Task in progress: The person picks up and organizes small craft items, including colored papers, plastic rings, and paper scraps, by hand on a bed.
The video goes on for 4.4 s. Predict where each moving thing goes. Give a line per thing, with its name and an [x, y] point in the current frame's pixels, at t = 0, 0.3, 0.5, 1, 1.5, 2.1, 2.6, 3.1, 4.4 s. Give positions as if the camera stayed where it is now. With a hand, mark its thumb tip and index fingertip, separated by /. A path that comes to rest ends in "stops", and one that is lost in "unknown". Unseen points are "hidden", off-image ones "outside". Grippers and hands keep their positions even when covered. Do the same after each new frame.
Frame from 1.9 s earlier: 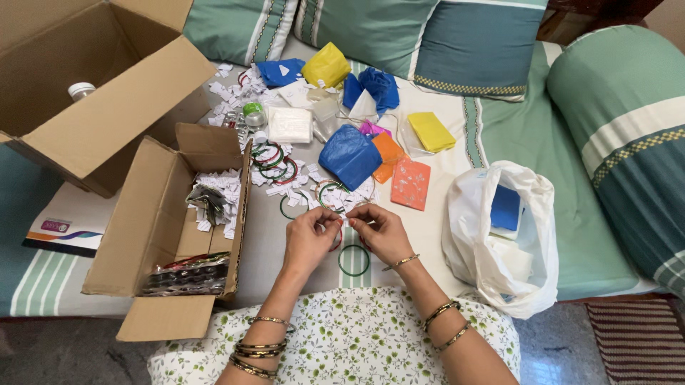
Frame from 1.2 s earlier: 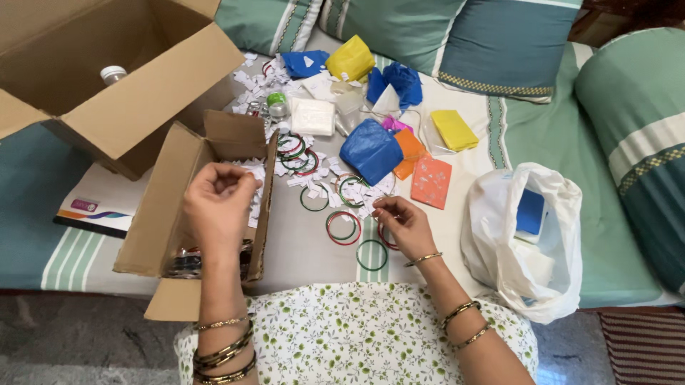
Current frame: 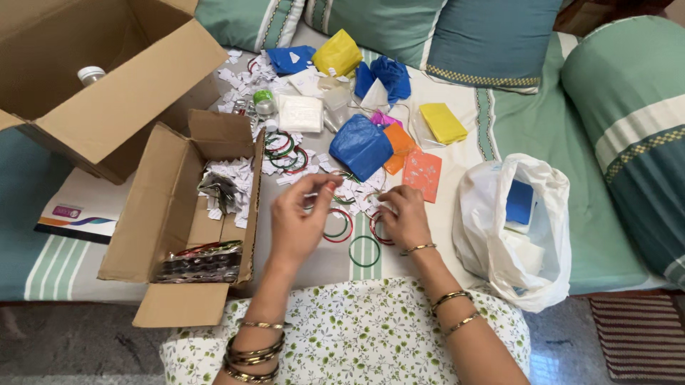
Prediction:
small white paper scrap: hidden hidden hidden [353, 208] [353, 210] [254, 167] hidden hidden hidden
left hand: [328, 185]/[336, 179] [343, 205]/[347, 200] [344, 210]/[348, 204] [348, 213]/[347, 206] [347, 211]/[345, 209] [240, 166]/[238, 165] [225, 193]/[223, 193] [224, 180]/[208, 153] [347, 215]/[345, 210]
right hand: [383, 207]/[382, 200] [363, 218]/[365, 204] [366, 214]/[366, 207] [363, 211]/[358, 206] [362, 213]/[359, 208] [371, 208]/[369, 205] [377, 205]/[375, 201] [382, 201]/[379, 197] [364, 213]/[361, 211]

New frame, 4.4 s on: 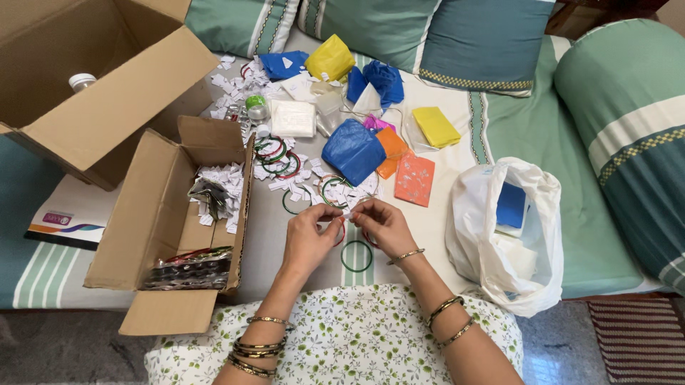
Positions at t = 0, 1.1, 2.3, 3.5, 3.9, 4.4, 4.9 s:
small white paper scrap: hidden hidden hidden [347, 210] [255, 174] hidden hidden
left hand: [339, 219]/[338, 214] [293, 183]/[296, 172] [345, 216]/[345, 208] [343, 211]/[342, 211] [246, 179]/[244, 177] [216, 196]/[211, 192] [221, 176]/[205, 151]
right hand: [357, 217]/[354, 214] [365, 214]/[363, 208] [373, 213]/[368, 201] [356, 216]/[355, 212] [362, 213]/[361, 210] [364, 214]/[363, 209] [389, 200]/[388, 196]

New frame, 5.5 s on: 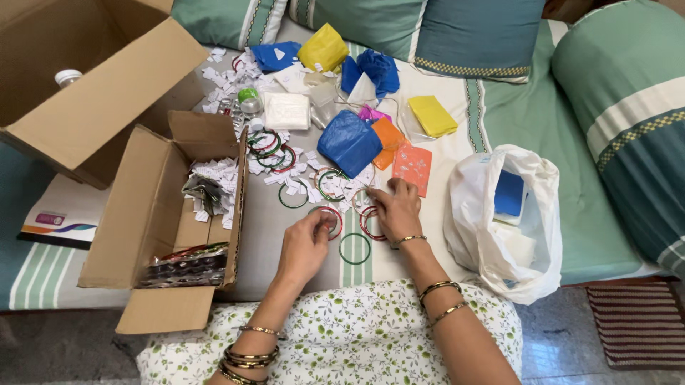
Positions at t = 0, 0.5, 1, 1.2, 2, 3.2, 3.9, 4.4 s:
small white paper scrap: hidden hidden hidden [345, 212] [344, 214] [245, 166] [200, 173] hidden
left hand: [324, 226]/[331, 220] [331, 225]/[335, 218] [336, 223]/[339, 213] [342, 221]/[338, 213] [338, 219]/[337, 218] [237, 170]/[235, 168] [198, 180]/[185, 155] [322, 208]/[332, 197]
right hand: [376, 202]/[369, 192] [374, 204]/[373, 198] [364, 203]/[364, 199] [354, 213]/[352, 207] [352, 221]/[348, 212] [359, 211]/[357, 202] [369, 204]/[369, 196] [369, 211]/[368, 199]

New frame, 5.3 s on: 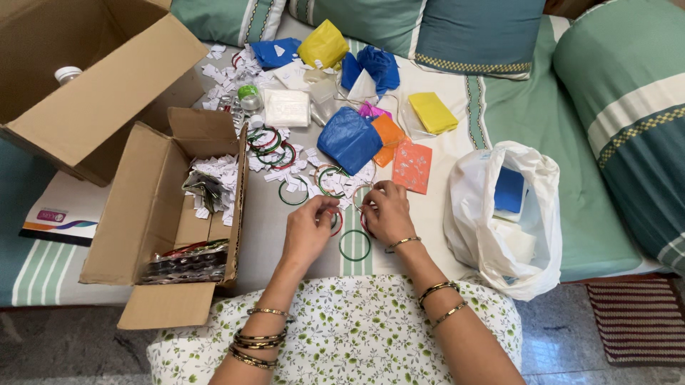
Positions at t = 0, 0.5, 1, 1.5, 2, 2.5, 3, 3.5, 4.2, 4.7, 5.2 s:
small white paper scrap: hidden [343, 209] [331, 204] [232, 161] hidden hidden hidden hidden hidden hidden hidden
small white paper scrap: hidden hidden hidden hidden hidden hidden hidden hidden [344, 203] [340, 204] [231, 160]
left hand: [328, 212]/[335, 202] [338, 214]/[337, 209] [329, 205]/[329, 203] [225, 166]/[223, 164] [203, 174]/[168, 146] [188, 273]/[184, 257] [325, 200]/[332, 194] [332, 214]/[336, 210] [333, 213]/[334, 205] [332, 206]/[331, 204] [220, 165]/[220, 164]
right hand: [367, 208]/[366, 203] [351, 213]/[350, 207] [371, 206]/[370, 199] [369, 207]/[368, 200] [373, 205]/[371, 199] [375, 205]/[373, 200] [375, 214]/[368, 202] [372, 205]/[370, 199] [355, 206]/[355, 201] [350, 208]/[350, 204] [357, 209]/[358, 203]

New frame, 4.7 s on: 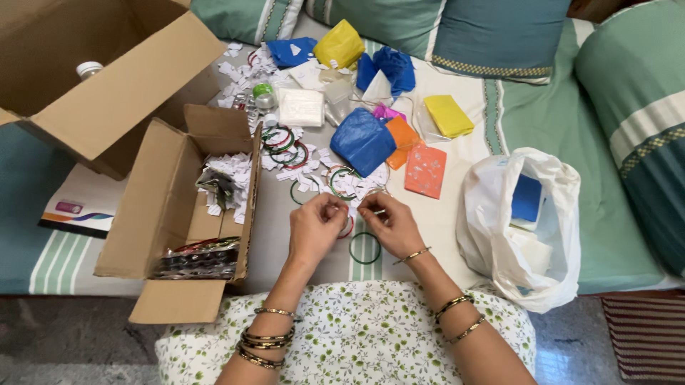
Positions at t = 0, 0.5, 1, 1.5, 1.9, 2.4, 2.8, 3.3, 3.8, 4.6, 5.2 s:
thin orange-gold bangle: [376, 201] [376, 201] [376, 201] [376, 201] [376, 201] [376, 201] [376, 201] [376, 201] [392, 218] [371, 234] [370, 245]
small white paper scrap: [352, 207] [246, 160] hidden hidden hidden hidden hidden hidden hidden hidden hidden
left hand: [344, 208]/[343, 207] [235, 164]/[236, 164] [222, 167]/[213, 160] [271, 381]/[251, 379] outside outside [351, 276]/[354, 262] [340, 236]/[343, 231] [344, 230]/[348, 223] [350, 221]/[356, 220] [351, 223]/[353, 218]
right hand: [363, 211]/[363, 207] [370, 212]/[370, 206] [375, 209]/[374, 203] [380, 192]/[381, 187] [369, 182]/[371, 177] [388, 205]/[390, 201] [404, 232]/[400, 226] [386, 226]/[386, 219] [387, 218]/[388, 213] [392, 210]/[386, 209] [379, 218]/[374, 220]

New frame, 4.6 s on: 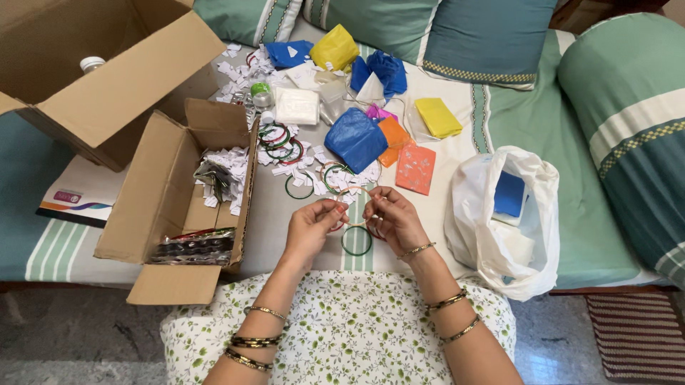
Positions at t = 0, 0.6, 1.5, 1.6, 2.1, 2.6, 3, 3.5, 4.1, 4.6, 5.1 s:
thin orange-gold bangle: [355, 206] [354, 217] [356, 209] [355, 208] [355, 207] [358, 209] [362, 208] [367, 203] [359, 206] [342, 214] [360, 227]
small white paper scrap: hidden hidden hidden hidden hidden hidden hidden hidden hidden [348, 207] [209, 180]
left hand: [339, 209]/[345, 208] [339, 210]/[341, 205] [338, 214]/[341, 210] [339, 213]/[342, 212] [337, 210]/[342, 208] [338, 210]/[342, 207] [340, 211]/[343, 207] [341, 211]/[342, 208] [340, 212]/[341, 208] [335, 211]/[337, 208] [195, 184]/[195, 179]
right hand: [378, 198]/[373, 196] [367, 206]/[362, 208] [370, 203]/[368, 205] [372, 203]/[369, 205] [374, 204]/[371, 205] [371, 205]/[367, 206] [369, 206]/[369, 205] [376, 203]/[378, 200] [374, 203]/[378, 197] [370, 206]/[373, 202] [369, 206]/[370, 203]

